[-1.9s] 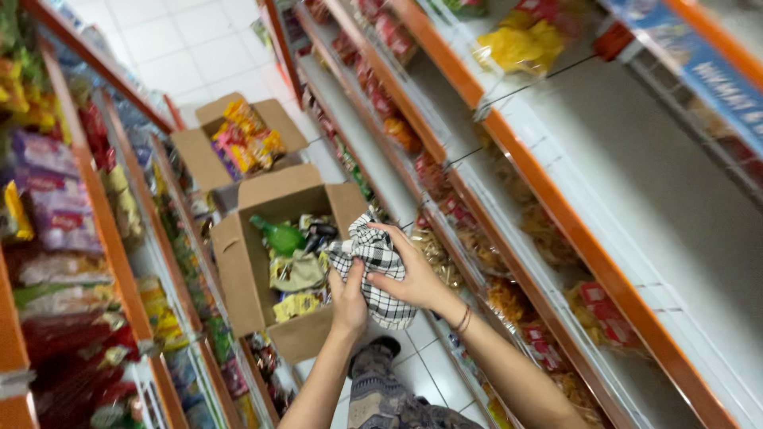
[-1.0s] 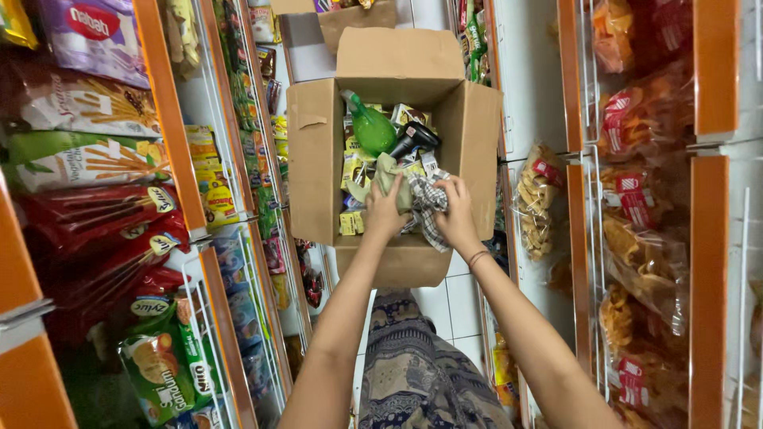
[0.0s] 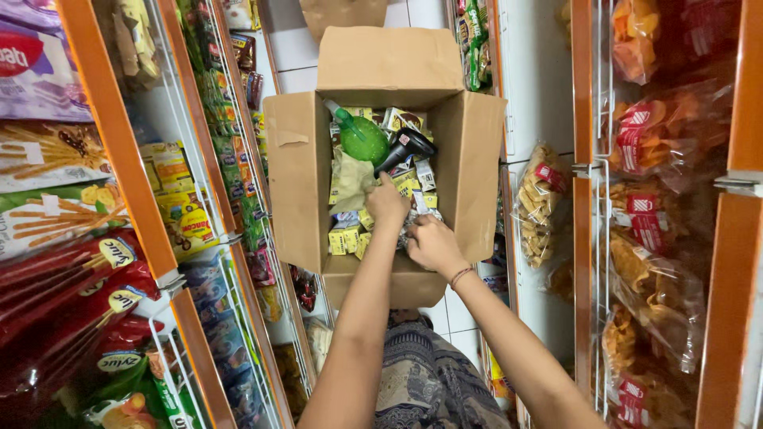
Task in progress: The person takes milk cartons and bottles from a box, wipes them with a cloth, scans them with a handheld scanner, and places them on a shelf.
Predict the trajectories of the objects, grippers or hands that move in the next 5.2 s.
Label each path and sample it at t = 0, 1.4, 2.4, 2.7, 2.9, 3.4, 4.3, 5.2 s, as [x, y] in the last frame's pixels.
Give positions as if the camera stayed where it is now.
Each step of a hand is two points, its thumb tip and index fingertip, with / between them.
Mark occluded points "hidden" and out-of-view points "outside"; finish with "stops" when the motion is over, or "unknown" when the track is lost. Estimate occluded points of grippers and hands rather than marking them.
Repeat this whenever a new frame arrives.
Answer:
black-and-white checkered cloth: [416, 224] [407, 251] stops
black handheld barcode scanner: [408, 147] [408, 162] [464, 241] [552, 362] [583, 410] [614, 415] hidden hidden
yellow Ultra Milk carton: hidden [476, 199] [536, 222] [616, 264] [657, 293] [703, 360] hidden hidden
left hand: [409, 198]/[381, 177] [389, 176]/[384, 163] [480, 272]/[466, 252] [560, 398]/[544, 355] outside/[577, 405] outside unknown
right hand: [411, 242]/[411, 237] [469, 195]/[473, 182] [544, 222]/[521, 182] [624, 266]/[601, 210] [662, 294]/[642, 232] [701, 374]/[687, 312] unknown

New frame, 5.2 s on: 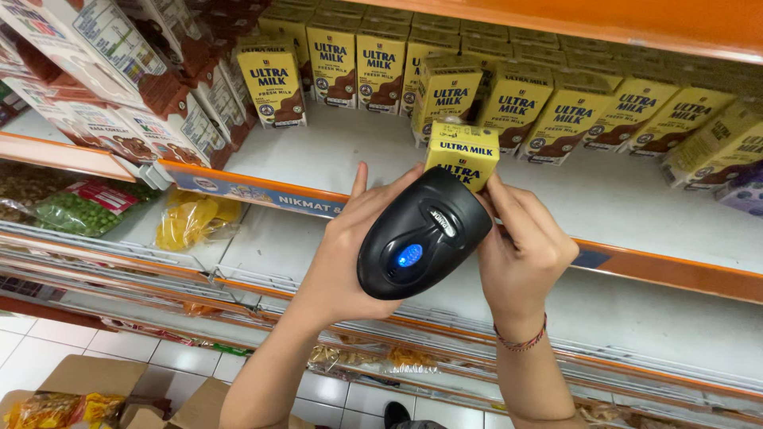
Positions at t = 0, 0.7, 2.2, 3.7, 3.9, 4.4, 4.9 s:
black handheld barcode scanner: [422, 236] [297, 308] outside outside stops
green spray bottle: outside outside outside [471, 402] [535, 392] [548, 354] [550, 358]
yellow Ultra Milk carton: [461, 157] [441, 157] hidden hidden hidden hidden hidden
left hand: [414, 287]/[418, 179] [316, 332]/[293, 288] outside outside outside/[497, 426] [543, 382]/[536, 362] [553, 379]/[536, 354]
right hand: [487, 198]/[492, 169] [362, 270]/[368, 254] outside/[218, 421] outside/[479, 406] outside/[541, 399] [557, 389]/[578, 364] [587, 394]/[572, 367]

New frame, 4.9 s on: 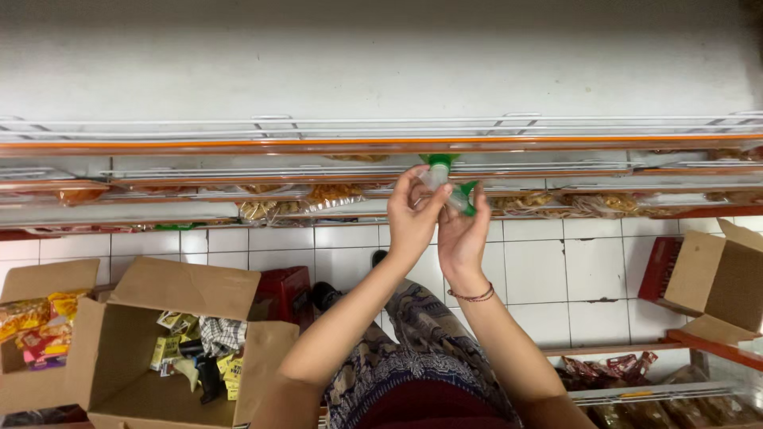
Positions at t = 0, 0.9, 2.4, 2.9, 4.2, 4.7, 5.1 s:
black-and-white checkered cloth: [222, 334] [222, 334] [188, 350] [93, 364] outside stops
pale green cloth: [187, 372] [187, 372] [190, 351] [186, 350] [82, 404] outside [65, 414]
green spray bottle: [440, 167] [471, 143] stops
yellow Ultra Milk carton: hidden hidden hidden hidden hidden [172, 322] [205, 339]
left hand: [446, 190]/[430, 167] [234, 292]/[221, 290] [157, 352]/[147, 349] [179, 349]/[173, 358] [134, 419]/[73, 414] outside outside/[68, 424]
right hand: [483, 196]/[475, 175] [273, 245]/[267, 227] [211, 331]/[190, 321] [170, 331]/[132, 333] [149, 347]/[132, 352] [160, 280]/[132, 315] [178, 329]/[171, 324]

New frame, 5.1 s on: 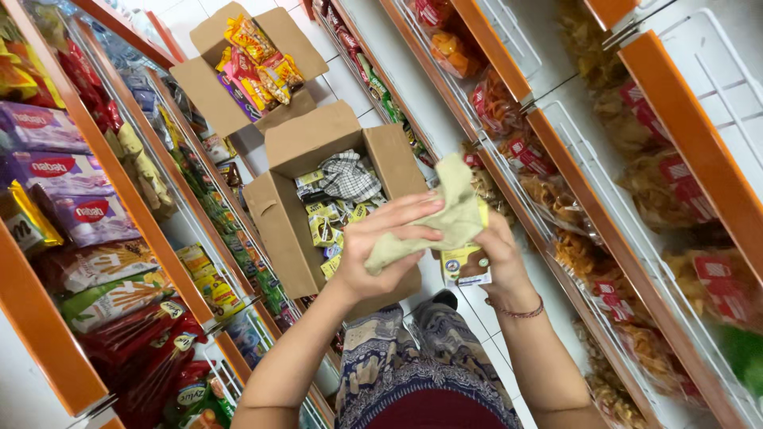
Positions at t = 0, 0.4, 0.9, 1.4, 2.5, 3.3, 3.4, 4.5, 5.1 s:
black-and-white checkered cloth: [348, 179] [348, 179] [348, 179] [348, 179] [369, 157] [407, 162] [417, 173] [402, 190] [413, 159]
pale green cloth: [435, 220] [405, 244] [425, 178] [437, 225] [383, 219] stops
yellow Ultra Milk carton: [466, 253] [497, 200] [456, 198] [507, 161] [437, 194] [435, 160] [435, 164] [446, 158] [450, 159]
left hand: [428, 255]/[443, 234] [400, 249]/[411, 237] [451, 210]/[438, 168] [421, 246]/[436, 232] [363, 172]/[358, 164] [452, 223]/[444, 190] [452, 243]/[446, 201] [430, 213]/[419, 193] [419, 213]/[411, 170]
right hand: [469, 230]/[448, 212] [528, 183]/[505, 163] [472, 236]/[442, 198] [541, 144]/[502, 115] [443, 184]/[429, 176] [442, 165]/[425, 145] [448, 171]/[427, 158] [474, 152]/[442, 134] [428, 190]/[414, 178]

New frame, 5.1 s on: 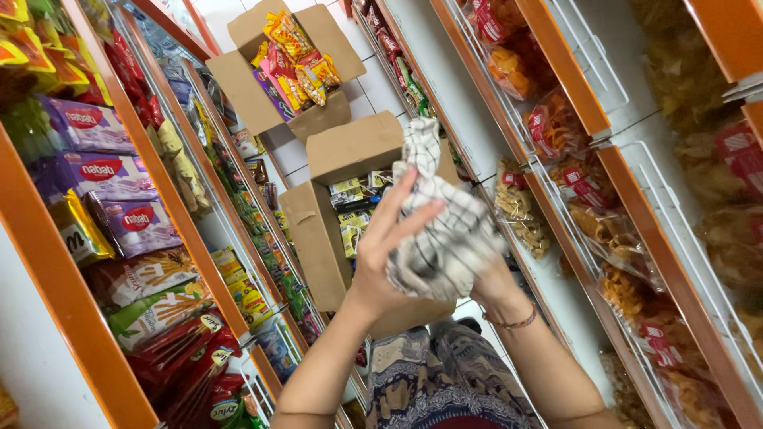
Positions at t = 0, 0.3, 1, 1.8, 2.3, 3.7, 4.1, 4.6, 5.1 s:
black-and-white checkered cloth: [439, 226] [431, 242] [399, 245] [349, 247] stops
black handheld barcode scanner: [360, 204] [360, 204] [360, 204] [368, 186] [344, 171] [371, 192] [376, 203] stops
yellow Ultra Milk carton: [475, 206] [478, 208] [459, 208] [414, 181] [415, 174] [441, 189] [446, 193] [542, 197] outside
left hand: [440, 268]/[434, 224] [454, 276]/[430, 232] [406, 250]/[390, 227] [358, 204]/[358, 191] [371, 208]/[348, 191] [379, 227]/[363, 197] [410, 209]/[407, 194] [520, 244]/[518, 188] outside
right hand: [449, 236]/[435, 219] [516, 200]/[461, 170] [464, 216]/[459, 167] [409, 177]/[411, 161] [408, 168]/[414, 152] [433, 183]/[445, 168] [436, 189]/[450, 170] [540, 224]/[577, 171] outside

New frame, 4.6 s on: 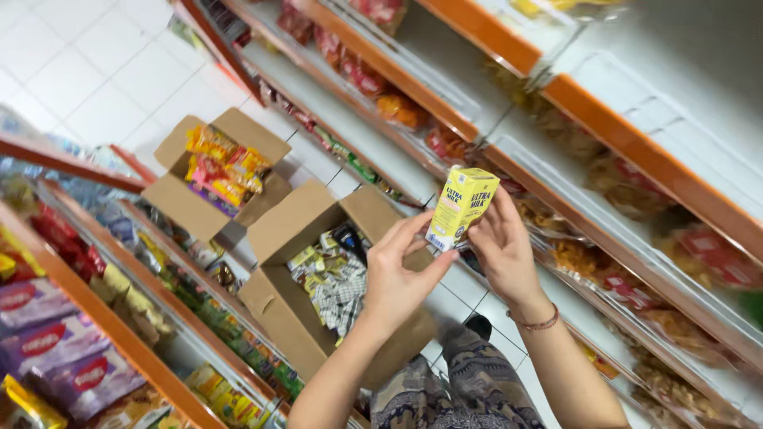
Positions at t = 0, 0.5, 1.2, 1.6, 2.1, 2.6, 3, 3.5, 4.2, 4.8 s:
yellow Ultra Milk carton: [461, 209] [751, 230] outside outside outside outside outside hidden hidden hidden
left hand: [454, 254]/[435, 210] [686, 275]/[714, 206] outside outside outside outside outside [544, 215]/[550, 191] [327, 280]/[319, 270] [312, 263]/[303, 256]
right hand: [469, 230]/[482, 177] [721, 269]/outside outside outside outside outside outside [567, 166]/[589, 151] [342, 250]/[340, 242] [317, 266]/[315, 257]

